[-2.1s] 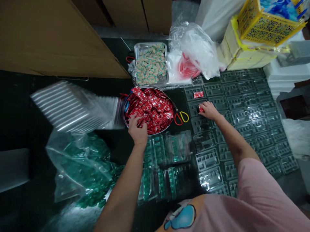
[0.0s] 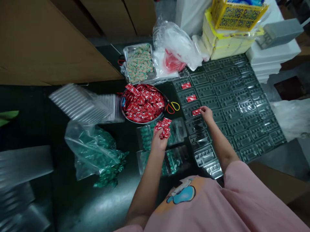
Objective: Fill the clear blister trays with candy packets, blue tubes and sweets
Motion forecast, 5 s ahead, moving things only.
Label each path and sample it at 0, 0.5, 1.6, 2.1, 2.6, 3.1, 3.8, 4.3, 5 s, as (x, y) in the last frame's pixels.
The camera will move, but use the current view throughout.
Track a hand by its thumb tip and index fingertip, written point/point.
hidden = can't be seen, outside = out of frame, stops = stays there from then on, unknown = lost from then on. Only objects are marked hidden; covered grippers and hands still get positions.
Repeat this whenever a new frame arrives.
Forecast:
bunch of red candy packets: (163, 128) (174, 132) (179, 147) (190, 156) (189, 158) (195, 161) (194, 169) (201, 174) (202, 174)
left hand: (163, 128)/(159, 126) (175, 135)/(170, 130) (181, 146)/(176, 142) (192, 157)/(189, 149) (191, 159)/(187, 151) (196, 162)/(193, 155) (196, 170)/(192, 162) (204, 173)/(201, 166) (204, 173)/(202, 167)
right hand: (200, 110)/(199, 109) (194, 113)/(193, 112) (201, 126)/(202, 122) (196, 148)/(194, 147) (209, 138)/(207, 136) (199, 158)/(197, 156) (210, 154)/(210, 151) (205, 171)/(203, 169) (222, 172)/(223, 169)

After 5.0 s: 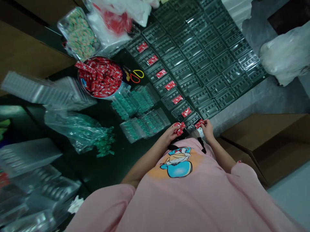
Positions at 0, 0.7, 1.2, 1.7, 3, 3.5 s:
red candy packet: hidden (197, 120) (213, 111) stops
red candy packet: hidden hidden hidden hidden (191, 103) (193, 91)
bunch of red candy packets: (180, 128) (189, 125) (188, 118) (196, 105) hidden hidden
left hand: (181, 127)/(180, 123) (189, 122)/(190, 119) (190, 112)/(191, 112) (197, 99)/(197, 96) (193, 100)/(190, 98) (185, 96)/(183, 95)
right hand: (201, 123)/(202, 121) (198, 120)/(198, 117) (215, 110)/(215, 108) (195, 101)/(195, 99) (205, 99)/(205, 97) (195, 91)/(193, 90)

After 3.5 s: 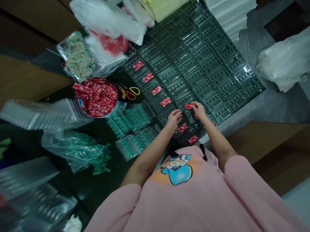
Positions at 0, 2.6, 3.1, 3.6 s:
red candy packet: hidden (157, 121) (182, 88) (180, 90)
bunch of red candy packets: hidden (149, 120) (162, 110) (164, 102)
right hand: (191, 107)/(190, 105) (160, 120)/(161, 120) (185, 86)/(185, 87) (181, 88)/(179, 86)

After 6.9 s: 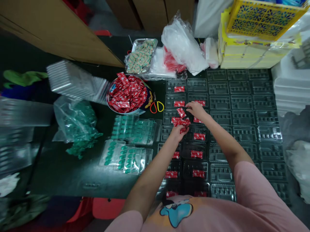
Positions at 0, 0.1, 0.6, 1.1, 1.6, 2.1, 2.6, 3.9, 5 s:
red candy packet: (181, 113) (180, 112) (184, 105) (199, 85) (199, 87) stops
red candy packet: hidden hidden hidden hidden hidden (193, 106) (221, 75) (220, 77) (220, 77)
red candy packet: hidden hidden hidden hidden hidden hidden hidden (228, 89) (221, 92)
bunch of red candy packets: (182, 124) (182, 130) (181, 131) (181, 130) (180, 121) (187, 111) (189, 112) (198, 113) hidden
left hand: (185, 127)/(184, 123) (185, 132)/(184, 128) (184, 133)/(182, 130) (183, 132)/(181, 130) (184, 124)/(182, 122) (190, 111)/(189, 108) (193, 113)/(191, 110) (200, 109)/(200, 110) (206, 118)/(206, 118)
right hand: (186, 111)/(184, 108) (181, 113)/(182, 110) (185, 106)/(184, 102) (201, 84)/(199, 84) (200, 90)/(201, 90) (192, 106)/(190, 104) (226, 75)/(227, 73) (228, 89)/(227, 88) (227, 102)/(227, 102)

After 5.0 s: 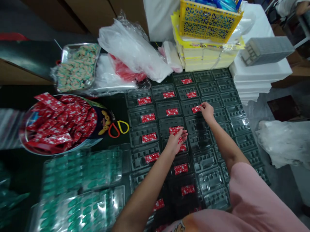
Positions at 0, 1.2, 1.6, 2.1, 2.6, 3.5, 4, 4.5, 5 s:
red candy packet: (176, 130) (201, 126) (200, 129) (202, 127) stops
red candy packet: hidden hidden hidden hidden hidden hidden hidden (164, 220) (211, 145)
bunch of red candy packets: hidden hidden hidden hidden hidden (14, 124) (52, 149) (145, 179) (166, 174)
left hand: (182, 130)/(182, 129) (170, 160)/(171, 154) (120, 164)/(121, 154) (81, 137)/(57, 122) (93, 124)/(80, 107) (18, 125)/(2, 122) (40, 152)/(24, 149) (146, 184)/(144, 177) (171, 176)/(168, 170)
right hand: (200, 106)/(200, 106) (202, 124)/(200, 122) (201, 131)/(199, 129) (215, 176)/(213, 168) (209, 203)/(207, 199) (191, 194)/(192, 186) (152, 204)/(155, 192) (164, 204)/(167, 193) (213, 142)/(210, 139)

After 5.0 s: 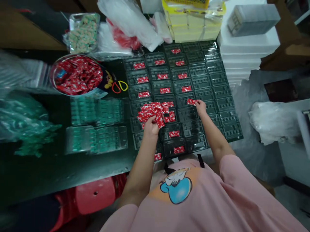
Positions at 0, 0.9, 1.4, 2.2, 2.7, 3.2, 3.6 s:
red candy packet: (172, 115) (172, 115) (173, 114) (192, 116) stops
red candy packet: hidden hidden hidden hidden (184, 124) (199, 123) (197, 129)
bunch of red candy packets: (153, 113) (146, 133) (143, 136) (156, 124) (171, 125) (171, 126) (170, 129)
left hand: (156, 115)/(154, 112) (149, 135)/(146, 134) (147, 140)/(144, 138) (159, 128)/(156, 123) (173, 129)/(173, 124) (173, 129)/(173, 123) (172, 133)/(172, 127)
right hand: (195, 102)/(194, 102) (180, 107)/(180, 106) (174, 113)/(174, 112) (195, 115)/(196, 112) (185, 126)/(185, 124) (202, 126)/(200, 123) (200, 130)/(200, 126)

